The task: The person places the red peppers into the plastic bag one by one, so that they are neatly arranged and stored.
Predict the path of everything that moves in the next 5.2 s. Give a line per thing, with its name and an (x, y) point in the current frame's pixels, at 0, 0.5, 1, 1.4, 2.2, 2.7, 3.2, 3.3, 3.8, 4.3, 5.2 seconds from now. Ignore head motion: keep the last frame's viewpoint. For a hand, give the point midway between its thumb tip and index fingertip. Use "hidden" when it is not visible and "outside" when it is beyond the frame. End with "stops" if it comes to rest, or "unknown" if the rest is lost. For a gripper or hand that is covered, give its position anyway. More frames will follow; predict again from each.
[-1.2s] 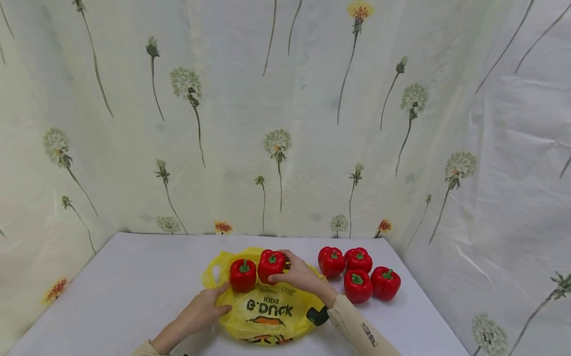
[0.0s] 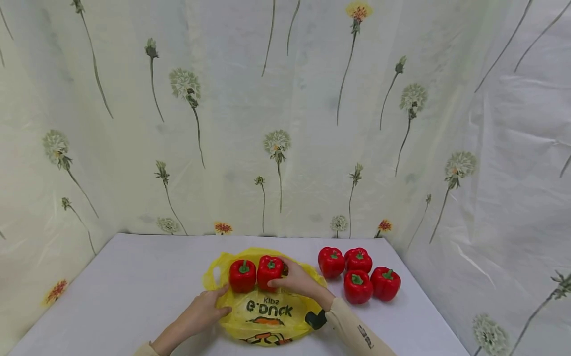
right hand: (283, 266) (287, 267) (295, 269) (302, 268) (320, 273) (339, 277) (355, 269) (357, 268) (364, 264) (367, 264) (366, 271)

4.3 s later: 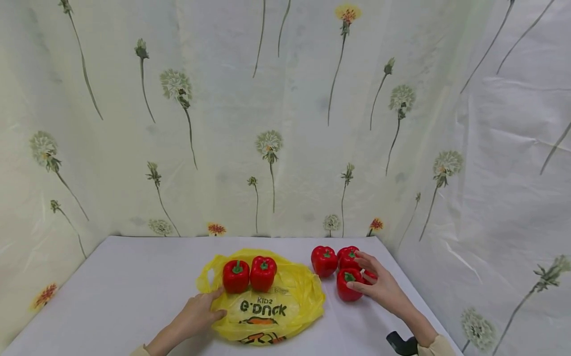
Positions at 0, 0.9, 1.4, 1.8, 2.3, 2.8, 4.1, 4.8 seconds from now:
right hand: (359, 262) (358, 269) (356, 272) (352, 274) (351, 278) (351, 280) stops

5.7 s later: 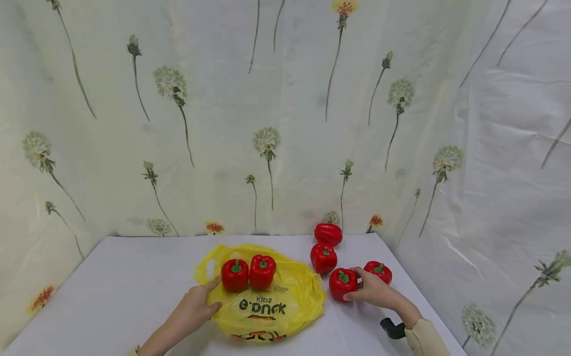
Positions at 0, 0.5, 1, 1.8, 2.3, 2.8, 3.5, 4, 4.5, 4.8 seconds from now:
red bell pepper: (343, 284) (343, 284) (343, 283) (342, 277) (334, 266) (320, 258) (299, 263) (292, 268) stops
right hand: (353, 280) (354, 281) (354, 280) (352, 271) (346, 260) (333, 253) (312, 258) (305, 262) stops

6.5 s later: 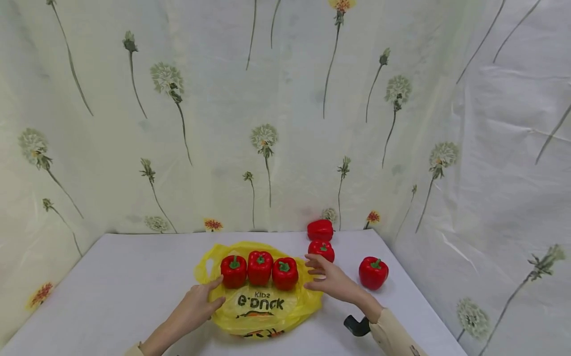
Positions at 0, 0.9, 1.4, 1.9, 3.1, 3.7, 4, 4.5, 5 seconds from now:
right hand: (314, 266) (331, 266) (346, 263) (363, 255) (388, 250) (380, 262) stops

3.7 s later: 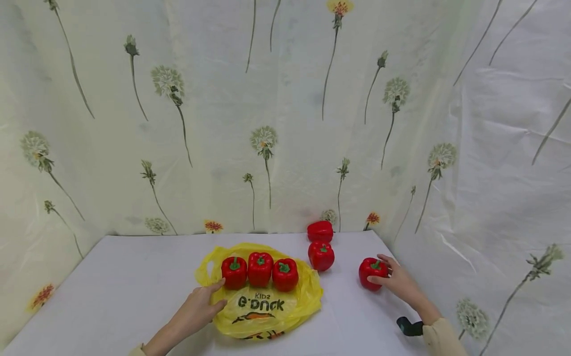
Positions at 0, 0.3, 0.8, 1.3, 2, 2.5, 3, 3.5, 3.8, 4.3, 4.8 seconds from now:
red bell pepper: (373, 274) (373, 273) (372, 273) (372, 274) (373, 274) (372, 275) (368, 274) (363, 269) (359, 269) (349, 266) (331, 264)
right hand: (380, 263) (379, 265) (380, 266) (380, 267) (379, 267) (380, 268) (375, 267) (371, 263) (366, 262) (356, 259) (340, 257)

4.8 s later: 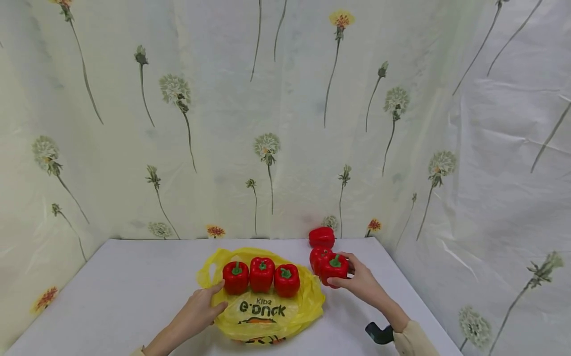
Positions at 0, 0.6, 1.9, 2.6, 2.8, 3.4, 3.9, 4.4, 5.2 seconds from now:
red bell pepper: (333, 269) (310, 269) (256, 288) (243, 297) (240, 299) (233, 304) stops
right hand: (341, 263) (317, 263) (268, 281) (256, 291) (253, 293) (246, 300) (253, 297) (264, 290) (275, 286)

